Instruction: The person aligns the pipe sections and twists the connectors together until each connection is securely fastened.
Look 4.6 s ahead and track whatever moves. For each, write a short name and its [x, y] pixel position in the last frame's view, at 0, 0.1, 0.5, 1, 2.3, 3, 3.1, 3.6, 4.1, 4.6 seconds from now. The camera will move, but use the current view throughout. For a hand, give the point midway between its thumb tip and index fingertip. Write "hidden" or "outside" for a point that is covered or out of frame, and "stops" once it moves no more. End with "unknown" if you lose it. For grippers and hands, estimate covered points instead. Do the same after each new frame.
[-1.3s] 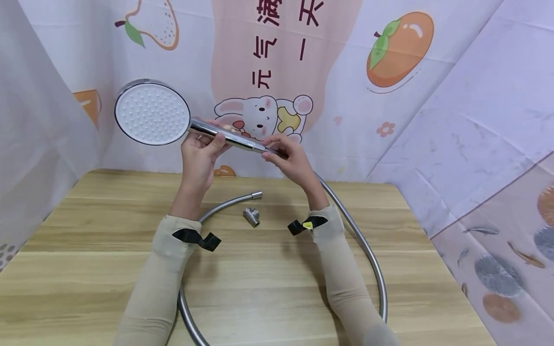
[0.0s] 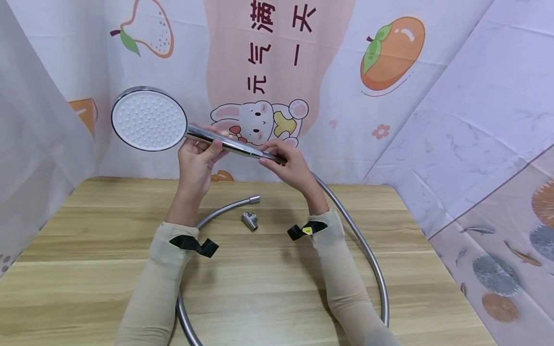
flexible metal shower hose: [371, 257] [371, 257] [371, 255] [366, 253] [360, 250] [361, 250] [362, 250] stops
right hand: [257, 155] [258, 155] [257, 153] [256, 148] [254, 142] [258, 146] [258, 147] [256, 149] stops

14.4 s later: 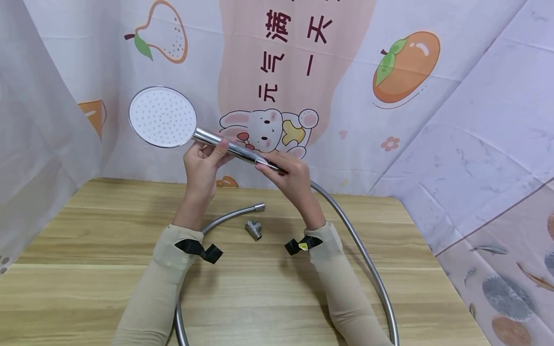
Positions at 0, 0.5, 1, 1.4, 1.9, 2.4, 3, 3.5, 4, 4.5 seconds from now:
chrome handheld shower head: [181, 127] [180, 127] [180, 127] [180, 126] [181, 126] [183, 126] [170, 122] [146, 112] [128, 115] [143, 126]
flexible metal shower hose: [371, 266] [370, 266] [369, 265] [368, 265] [368, 265] [368, 265] [363, 266] [354, 269] [267, 155] [361, 281]
left hand: [221, 136] [219, 136] [218, 136] [218, 137] [219, 139] [220, 138] [211, 133] [184, 118] [167, 115] [176, 124]
right hand: [255, 162] [254, 163] [253, 165] [254, 166] [254, 168] [254, 169] [256, 167] [256, 163] [273, 160] [287, 161]

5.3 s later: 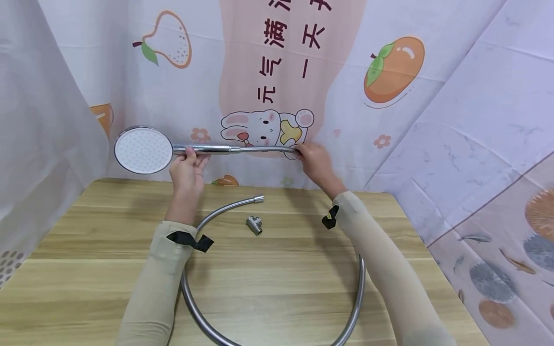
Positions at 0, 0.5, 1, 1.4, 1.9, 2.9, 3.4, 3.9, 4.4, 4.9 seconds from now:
chrome handheld shower head: [162, 150] [157, 157] [166, 168] [164, 168] [164, 173] [161, 181] [163, 182] stops
flexible metal shower hose: [362, 274] [361, 287] [362, 297] [362, 301] [365, 304] [367, 303] [366, 304] [366, 307] stops
left hand: [187, 142] [178, 154] [184, 166] [183, 164] [186, 168] [181, 175] [184, 177] [186, 178] [187, 182] [193, 188]
right hand: [293, 151] [288, 167] [292, 178] [290, 181] [289, 184] [285, 189] [286, 190] [285, 192] stops

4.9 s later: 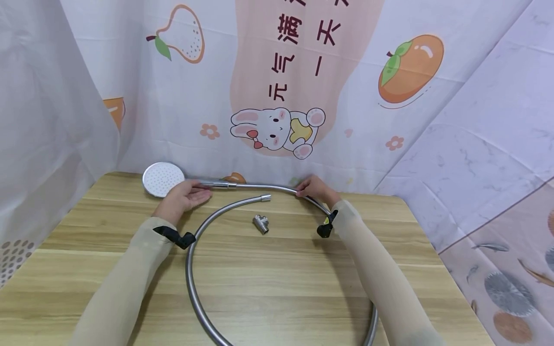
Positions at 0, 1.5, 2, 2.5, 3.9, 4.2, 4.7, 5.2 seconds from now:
flexible metal shower hose: [375, 315] [376, 311] [376, 310] [376, 306] [376, 303] [375, 302] [375, 297] [374, 297]
left hand: [201, 185] [252, 203] [249, 198] [254, 189] [243, 155] stops
right hand: [294, 195] [294, 195] [294, 195] [295, 195] [294, 194] [287, 190] [264, 204] [257, 218]

